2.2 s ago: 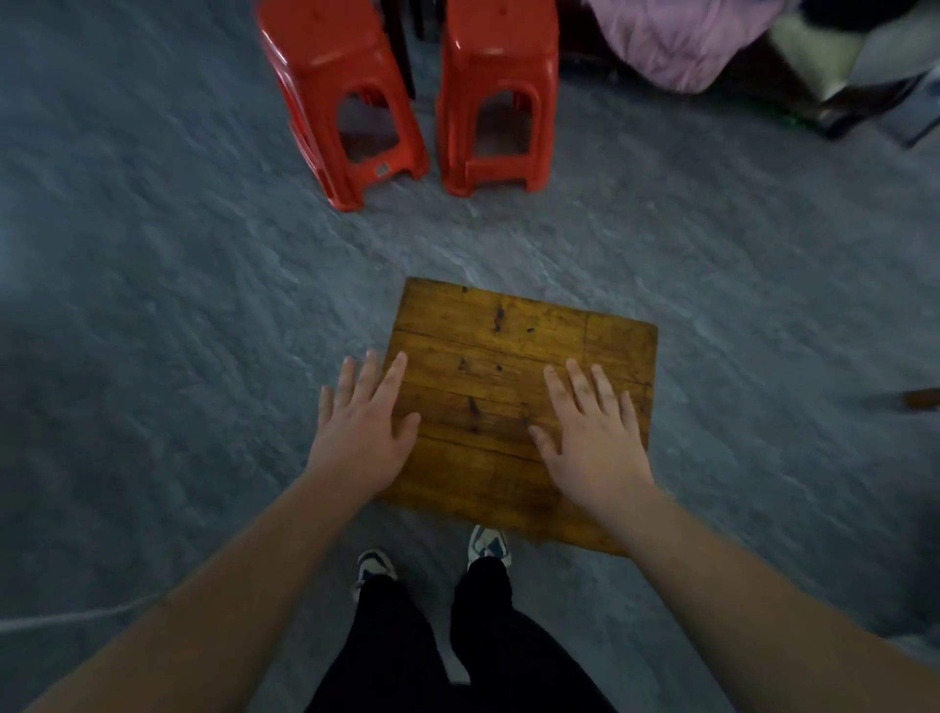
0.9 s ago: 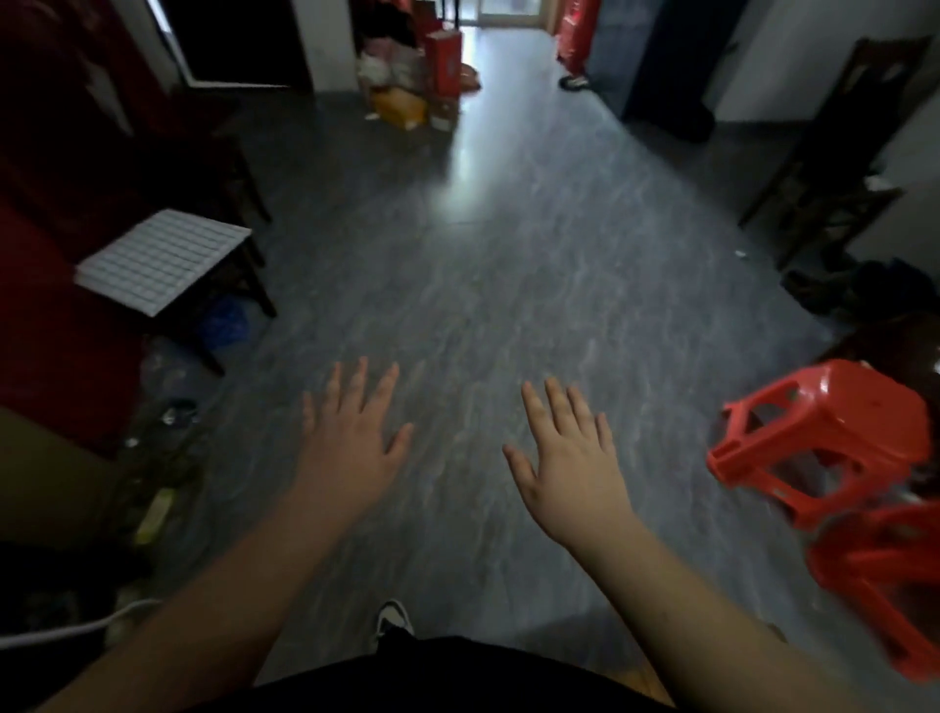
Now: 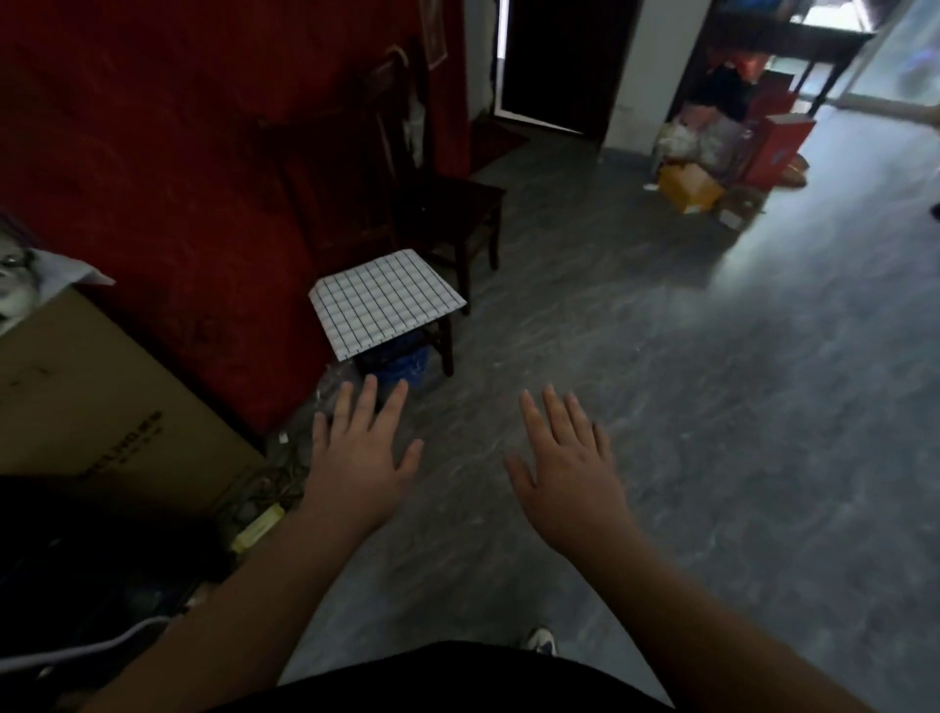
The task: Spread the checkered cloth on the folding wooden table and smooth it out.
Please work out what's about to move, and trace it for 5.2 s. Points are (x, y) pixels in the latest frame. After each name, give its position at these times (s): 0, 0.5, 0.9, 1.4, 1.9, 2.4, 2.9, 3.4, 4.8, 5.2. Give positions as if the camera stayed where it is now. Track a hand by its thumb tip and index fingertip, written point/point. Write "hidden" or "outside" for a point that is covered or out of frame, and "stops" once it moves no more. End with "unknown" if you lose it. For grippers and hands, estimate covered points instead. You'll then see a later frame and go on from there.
white checkered cloth: (385, 301) (385, 301) (385, 301) (385, 301) (385, 301) (381, 301) (348, 256) (291, 213) outside hidden
left hand: (419, 434)/(396, 375) (387, 301)/(361, 269) (344, 241)/(323, 215) (353, 249)/(336, 234) (395, 328)/(377, 307) (371, 335)/(374, 312) (328, 251)/(331, 240) (249, 188)/(249, 183) unknown
right hand: (509, 449)/(530, 388) (468, 288)/(470, 246) (407, 224)/(410, 196) (408, 237)/(404, 218) (408, 322)/(394, 301) (422, 314)/(395, 304) (377, 225)/(354, 224) (307, 154)/(292, 160) unknown

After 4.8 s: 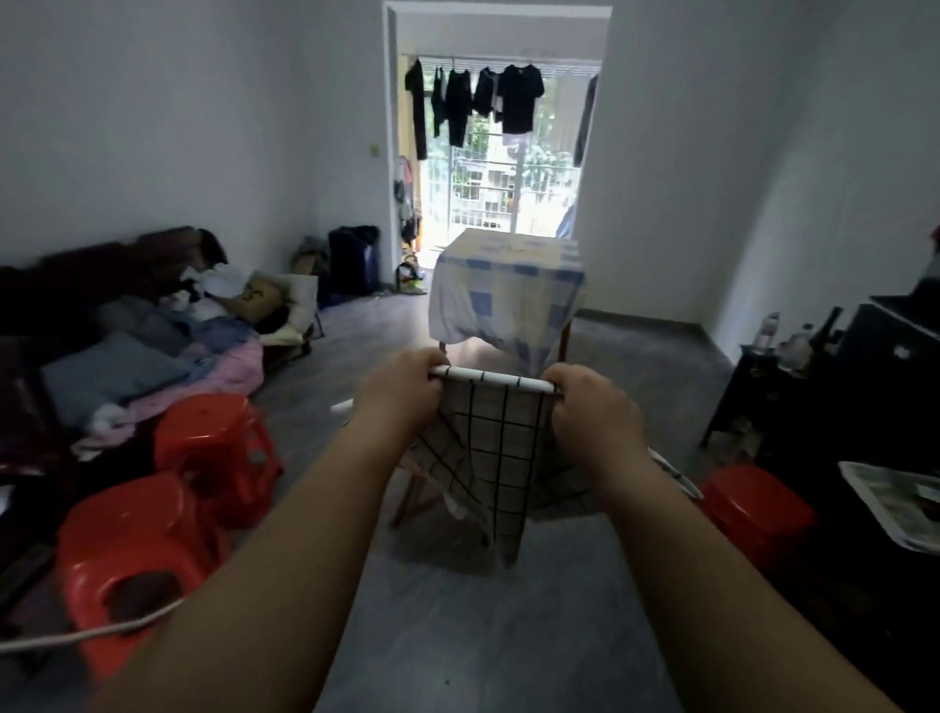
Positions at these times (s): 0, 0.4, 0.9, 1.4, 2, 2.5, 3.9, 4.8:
white checkered cloth: (492, 456) (410, 401) (426, 316) (424, 324) (416, 302) (413, 290) (414, 295) (427, 289)
left hand: (433, 377)/(451, 371) (363, 330)/(378, 327) (390, 284)/(402, 279) (390, 292)/(395, 292) (406, 271)/(408, 270) (422, 259)/(424, 249) (433, 260)/(434, 257) (429, 244)/(432, 245)
right hand: (561, 391)/(549, 388) (465, 350)/(457, 349) (470, 284)/(459, 282) (474, 290)/(467, 290) (439, 291)/(437, 291) (419, 266)/(419, 263) (443, 262)/(441, 257) (466, 287)/(455, 275)

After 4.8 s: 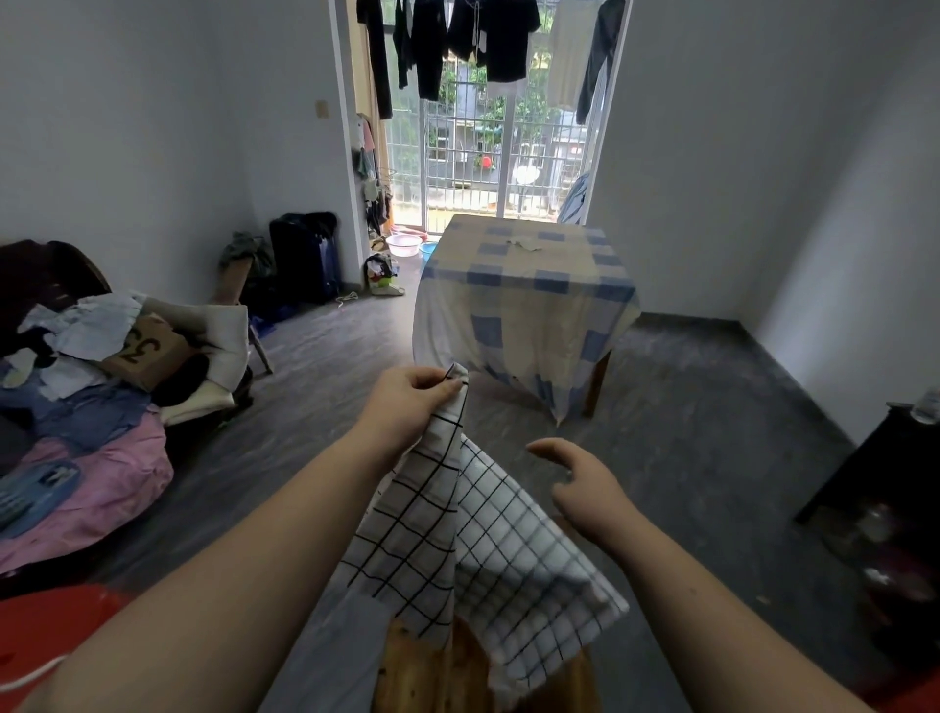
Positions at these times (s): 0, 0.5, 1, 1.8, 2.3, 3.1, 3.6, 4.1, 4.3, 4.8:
white checkered cloth: (470, 544) (465, 577) (463, 568) (449, 544) (448, 547) (447, 522) (440, 495) (451, 444) (459, 401) (476, 375)
left hand: (459, 382)/(465, 385) (489, 426)/(490, 428) (496, 419)/(503, 397) (465, 392)/(467, 385) (470, 399)/(482, 390) (444, 370)/(445, 375) (414, 346)/(412, 348) (399, 319)/(389, 322) (397, 231)/(378, 240) (358, 225)/(347, 229)
right hand: (563, 492)/(527, 451) (504, 458)/(503, 429) (509, 430)/(510, 432) (503, 418)/(475, 374) (491, 406)/(497, 402) (510, 389)/(525, 388) (508, 414)/(520, 407) (564, 293)/(560, 303) (584, 240)/(608, 253) (649, 218)/(619, 216)

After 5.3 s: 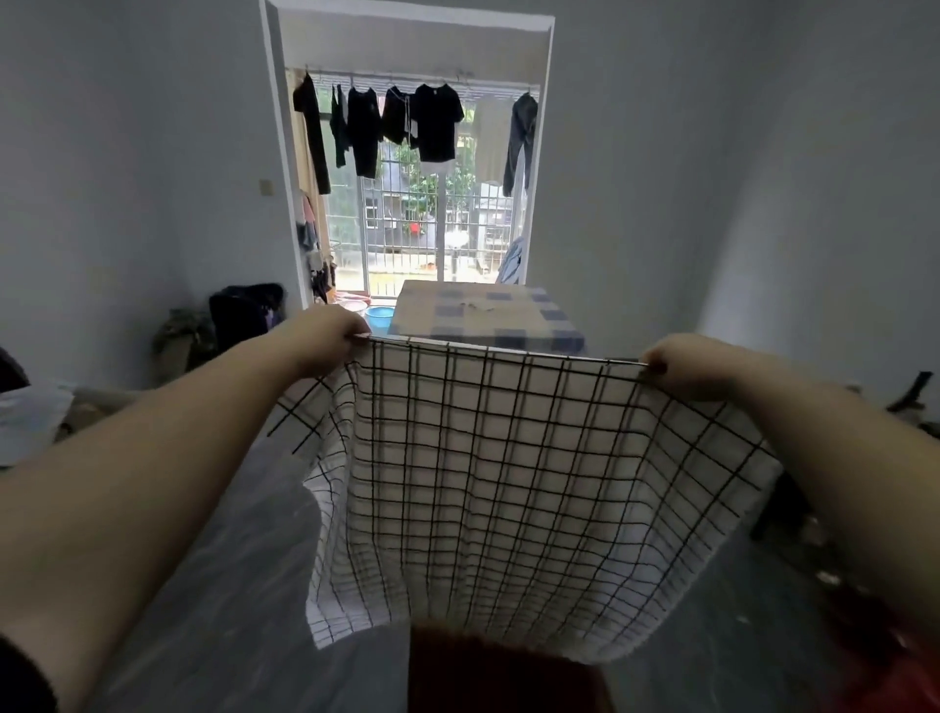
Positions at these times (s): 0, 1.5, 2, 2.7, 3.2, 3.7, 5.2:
white checkered cloth: (507, 492) (518, 369) (526, 414) (525, 637) outside outside outside
left hand: (361, 340)/(364, 343) (433, 223)/(436, 220) (430, 340)/(443, 341) (421, 710)/(435, 674) outside outside outside
right hand: (644, 375)/(651, 387) (645, 239)/(632, 234) (672, 364)/(659, 359) (690, 707)/(658, 677) outside outside outside

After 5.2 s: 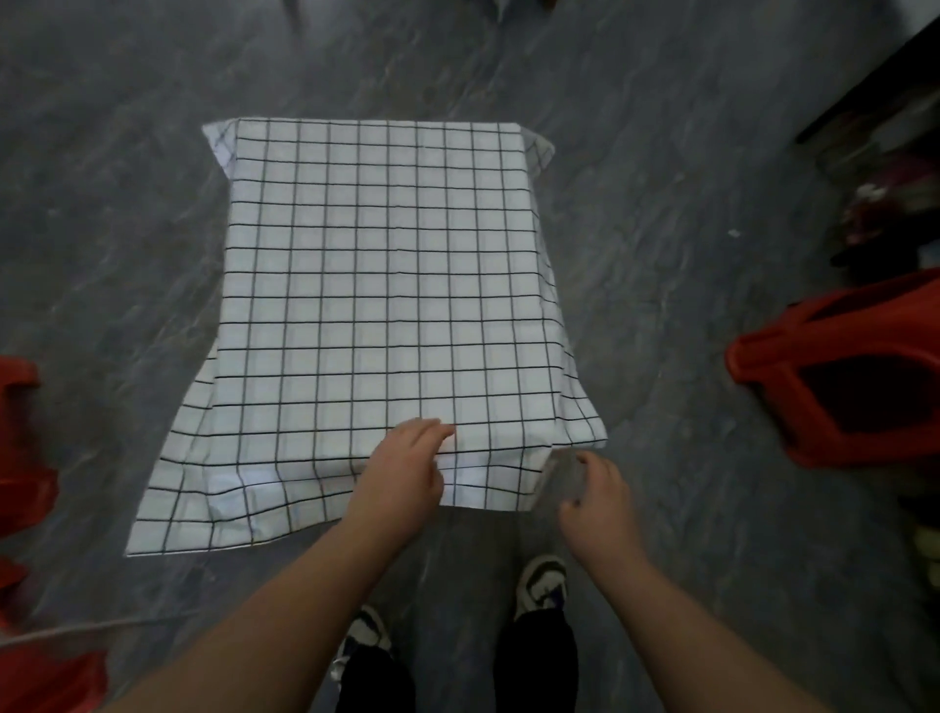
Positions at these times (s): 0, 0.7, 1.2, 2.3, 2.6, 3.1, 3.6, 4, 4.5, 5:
white checkered cloth: (382, 316) (412, 308) (403, 306) (421, 309) (419, 301) (419, 301) (395, 298) (382, 301) (389, 292) (389, 292)
left hand: (432, 463)/(449, 422) (548, 439)/(529, 382) (552, 450)/(530, 380) (547, 446)/(531, 376) (544, 445)/(530, 377) (544, 442)/(528, 377) (540, 438)/(527, 377) (519, 450)/(527, 378) (491, 429)/(495, 366) (238, 473)/(220, 405)
right hand: (572, 499)/(574, 461) (591, 443)/(586, 439) (575, 460)/(575, 454) (598, 425)/(603, 447) (597, 448)/(611, 406) (557, 455)/(562, 421) (547, 445)/(555, 392) (553, 451)/(537, 432) (541, 446)/(533, 377) (314, 456)/(299, 394)

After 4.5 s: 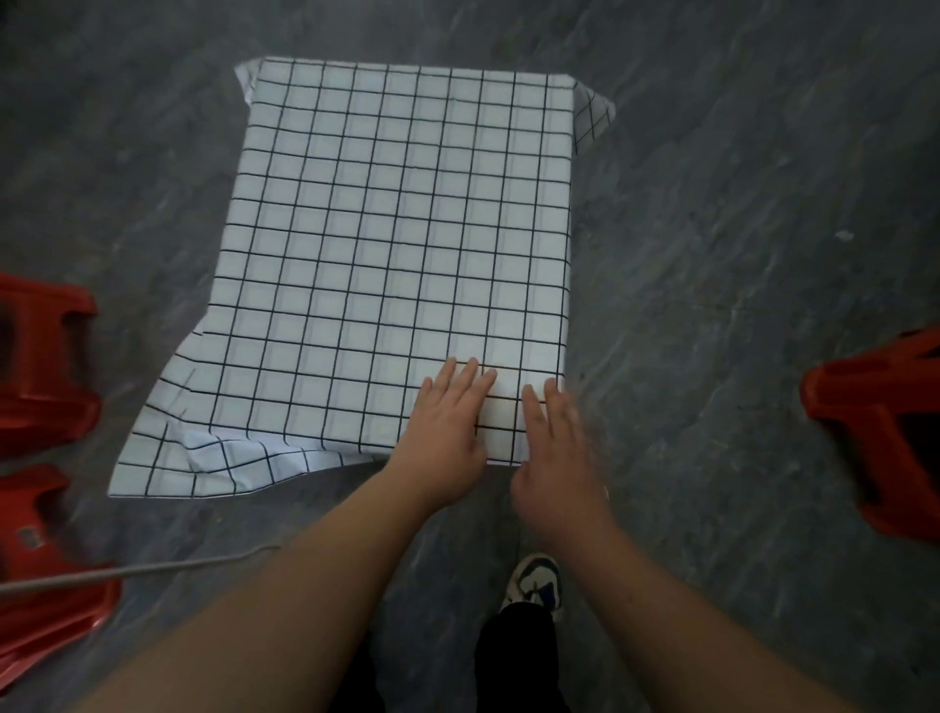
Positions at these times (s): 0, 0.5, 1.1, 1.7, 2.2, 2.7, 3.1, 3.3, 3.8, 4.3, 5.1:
white checkered cloth: (397, 265) (397, 265) (378, 263) (345, 263) (362, 260) (320, 264) (301, 264) (285, 265) (254, 267) (307, 260) (354, 254)
left hand: (473, 435)/(489, 363) (198, 437)/(189, 364) (165, 415)/(174, 421) (157, 420)/(184, 440) (175, 462)/(193, 430) (170, 465)/(169, 450) (167, 487)/(178, 472) (158, 493)/(166, 468) (139, 471)/(133, 403) (219, 436)/(207, 374) (219, 441)/(224, 394)
right hand: (529, 465)/(532, 383) (273, 433)/(267, 364) (190, 414)/(185, 359) (190, 417)/(194, 369) (191, 420)/(191, 370) (198, 422)/(189, 369) (199, 424)/(188, 370) (202, 424)/(188, 369) (197, 417)/(187, 361) (232, 401)/(239, 354) (220, 404)/(234, 354)

